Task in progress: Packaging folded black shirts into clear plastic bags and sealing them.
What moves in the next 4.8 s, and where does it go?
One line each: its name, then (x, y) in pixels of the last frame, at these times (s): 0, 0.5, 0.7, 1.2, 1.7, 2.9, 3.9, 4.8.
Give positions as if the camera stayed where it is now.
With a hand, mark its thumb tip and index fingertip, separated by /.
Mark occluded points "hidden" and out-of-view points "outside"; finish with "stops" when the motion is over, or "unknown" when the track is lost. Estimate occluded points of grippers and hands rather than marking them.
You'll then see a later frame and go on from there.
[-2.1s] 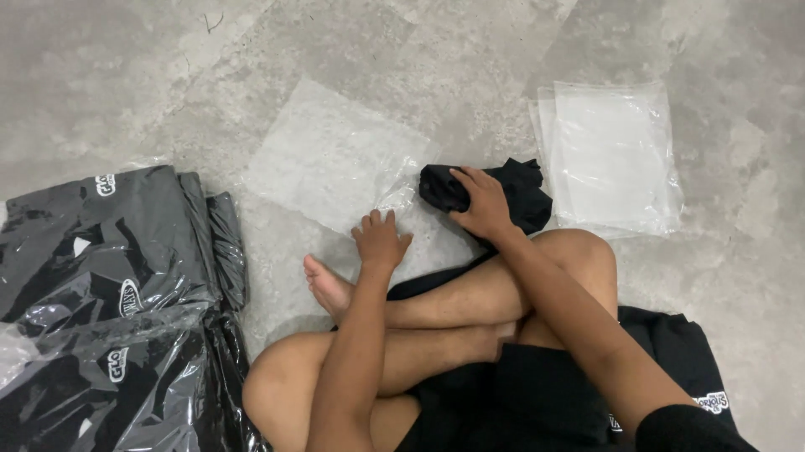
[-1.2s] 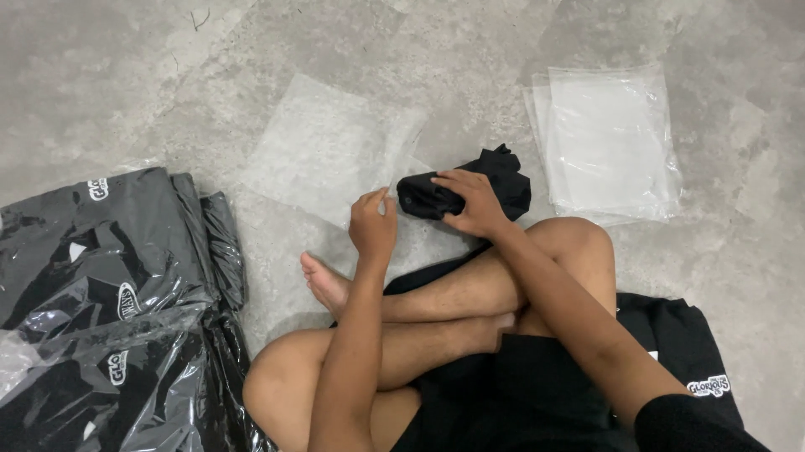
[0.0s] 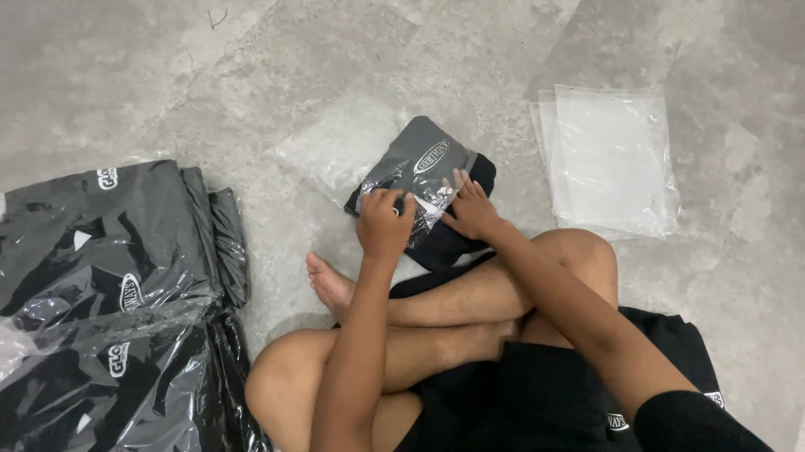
folded black shirt with white logos: (424, 191) (408, 195) (398, 201) (407, 213) (415, 202) (415, 192) stops
clear plastic bag: (371, 167) (380, 157) (375, 153) (386, 153) (386, 154) (377, 148) (386, 145) (383, 144)
left hand: (410, 194)/(401, 195) (356, 200)/(344, 205) (344, 208)/(334, 211) (357, 210)/(349, 216) (365, 197)/(352, 210) (357, 227)/(356, 224) (364, 220)/(365, 214) (365, 218)/(363, 213)
right hand: (438, 217)/(444, 181) (443, 219)/(452, 198) (469, 186)/(473, 174) (453, 179)/(451, 179) (476, 162)/(462, 171) (413, 251)/(403, 221) (417, 256)/(405, 215) (441, 236)/(470, 216)

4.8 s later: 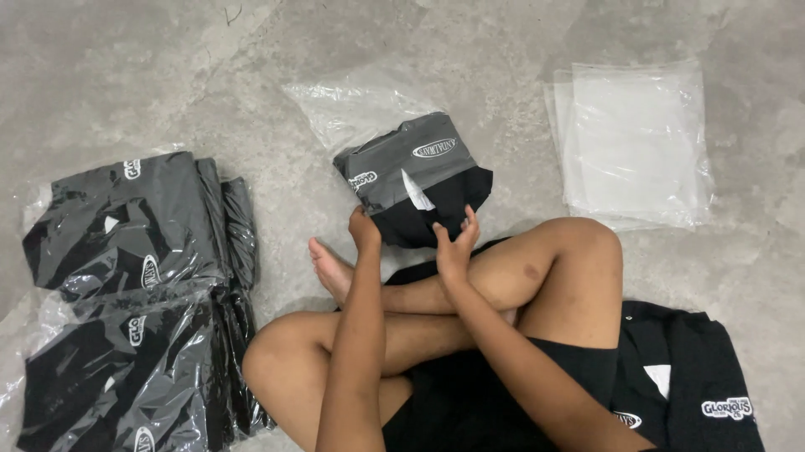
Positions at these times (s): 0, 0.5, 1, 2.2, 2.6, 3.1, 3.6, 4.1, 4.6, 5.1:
folded black shirt with white logos: (414, 180) (414, 176) (414, 181) (401, 198) (383, 193) (374, 192) (400, 185) (405, 176) (396, 169) (401, 174)
clear plastic bag: (384, 136) (385, 136) (384, 137) (374, 140) (374, 144) (372, 145) (384, 152) (391, 146) (389, 140) (399, 161)
left hand: (366, 208)/(366, 204) (365, 209)/(365, 205) (376, 212)/(388, 212) (347, 187)/(339, 189) (429, 196)/(426, 176) (442, 201)/(433, 183) (347, 192)/(318, 194) (355, 202)/(354, 209) (437, 196)/(416, 159) (473, 221)/(472, 204)
right hand: (436, 226)/(467, 206) (445, 202)/(444, 219) (441, 209)/(432, 206) (420, 224)/(434, 198) (412, 233)/(418, 203) (408, 227)/(418, 202) (428, 205)/(443, 186) (432, 189)/(425, 194) (406, 201)/(418, 180) (427, 188)/(446, 186)

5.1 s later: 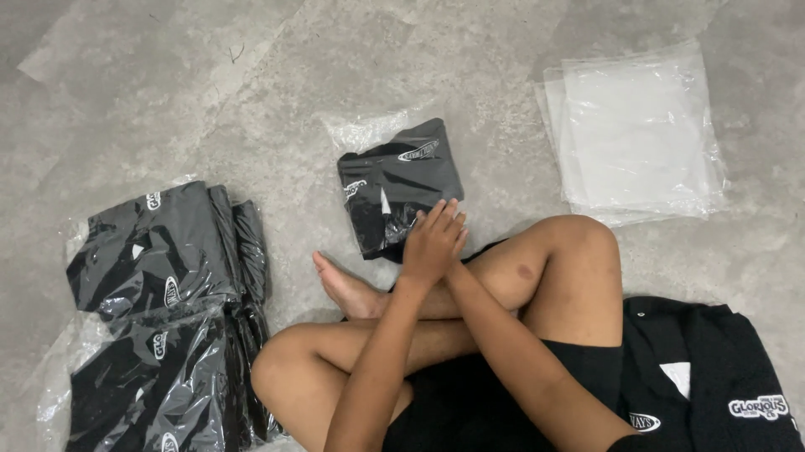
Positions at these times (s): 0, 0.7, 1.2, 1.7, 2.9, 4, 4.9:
folded black shirt with white logos: (399, 188) (407, 187) (407, 188) (419, 195) (417, 206) (401, 203) (417, 197)
clear plastic bag: (394, 176) (402, 173) (403, 179) (415, 190) (411, 196) (404, 202) (420, 200)
left hand: (468, 229)/(465, 212) (364, 218)/(357, 222) (356, 218)/(362, 223) (333, 218)/(339, 228) (319, 226)/(333, 228) (479, 246)/(488, 221) (379, 234)/(357, 240)
right hand: (424, 199)/(445, 196) (423, 203)/(419, 212) (424, 212)/(421, 214) (444, 213)/(440, 213) (455, 230)/(451, 227) (436, 234)/(432, 219) (415, 200)/(430, 214)

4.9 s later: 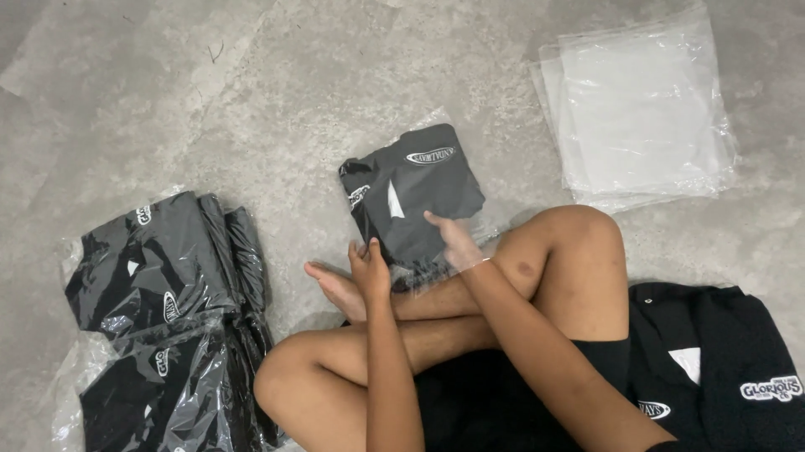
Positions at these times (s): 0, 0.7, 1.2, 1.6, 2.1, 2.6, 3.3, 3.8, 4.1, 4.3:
folded black shirt with white logos: (410, 197) (404, 194) (408, 186) (413, 210) (399, 172) (397, 173) (384, 158) (393, 168) (432, 147) (507, 107)
clear plastic bag: (413, 200) (407, 194) (414, 195) (416, 218) (405, 185) (404, 184) (392, 169) (398, 178) (435, 157) (508, 107)
left hand: (373, 238)/(352, 244) (501, 256)/(484, 206) (467, 243)/(452, 216) (380, 232)/(368, 238) (377, 236)/(375, 235) (383, 236)/(379, 242) (379, 237)/(350, 209) (382, 240)/(374, 217) (368, 235)/(354, 220) (364, 232)/(353, 223)
right hand: (407, 202)/(425, 212) (424, 210)/(430, 218) (445, 203)/(438, 202) (447, 205)/(450, 220) (422, 282)/(421, 274) (452, 183)/(472, 168) (451, 159)/(468, 150) (433, 183)/(442, 173) (474, 151)/(478, 139) (506, 137)/(507, 132)

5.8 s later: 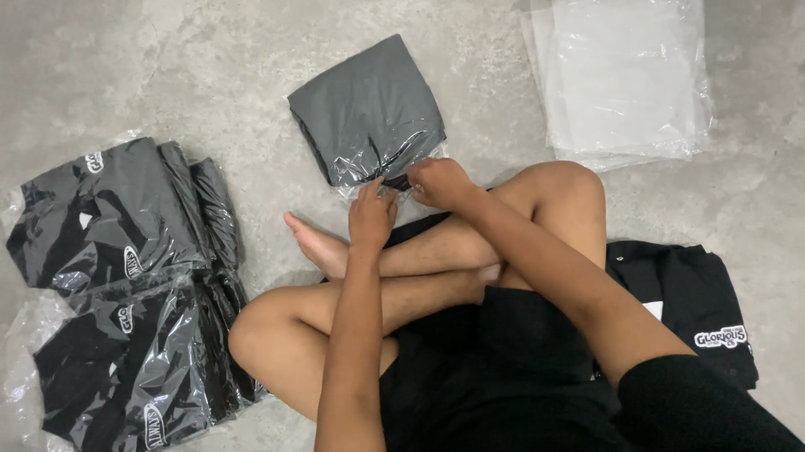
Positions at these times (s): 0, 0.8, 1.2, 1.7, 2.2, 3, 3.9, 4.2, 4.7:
left hand: (392, 203)/(394, 193) (402, 212)/(403, 208) (385, 210)/(389, 205) (372, 218)/(372, 215) (369, 219)/(369, 218) (366, 228)/(364, 230) (354, 200)/(355, 203) (354, 196)/(351, 203) (355, 200)/(345, 192)
right hand: (416, 191)/(415, 184) (420, 200)/(418, 200) (433, 196)/(425, 192) (441, 205)/(436, 194) (428, 217)/(425, 200) (436, 197)/(439, 196) (426, 170)/(429, 170) (428, 169)/(439, 169) (416, 165)/(437, 166)

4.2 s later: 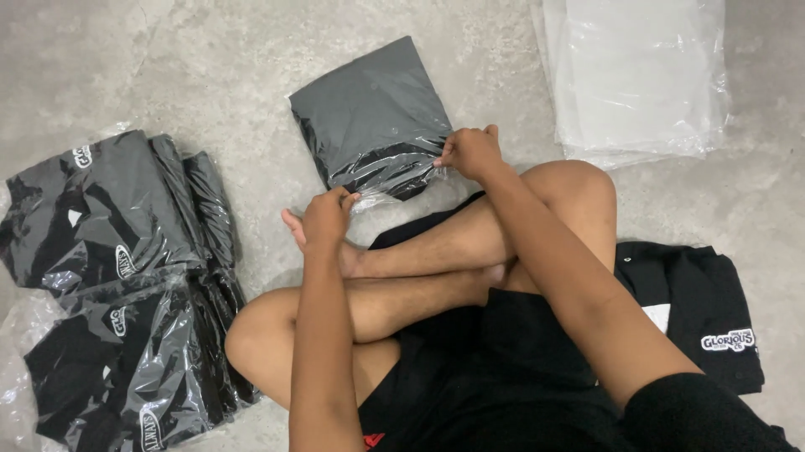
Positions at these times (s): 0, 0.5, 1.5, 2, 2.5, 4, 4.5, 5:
left hand: (359, 193)/(355, 200) (359, 196)/(349, 187) (400, 201)/(398, 177) (360, 201)/(364, 195) (338, 223)/(351, 218) (395, 209)/(388, 187) (403, 204)/(384, 190) (391, 192)/(391, 188)
right hand: (435, 164)/(446, 164) (423, 159)/(444, 161) (431, 183)/(422, 167) (454, 161)/(445, 149) (455, 160)/(444, 149) (441, 180)/(428, 167) (443, 177)/(434, 164) (436, 169)/(431, 162)

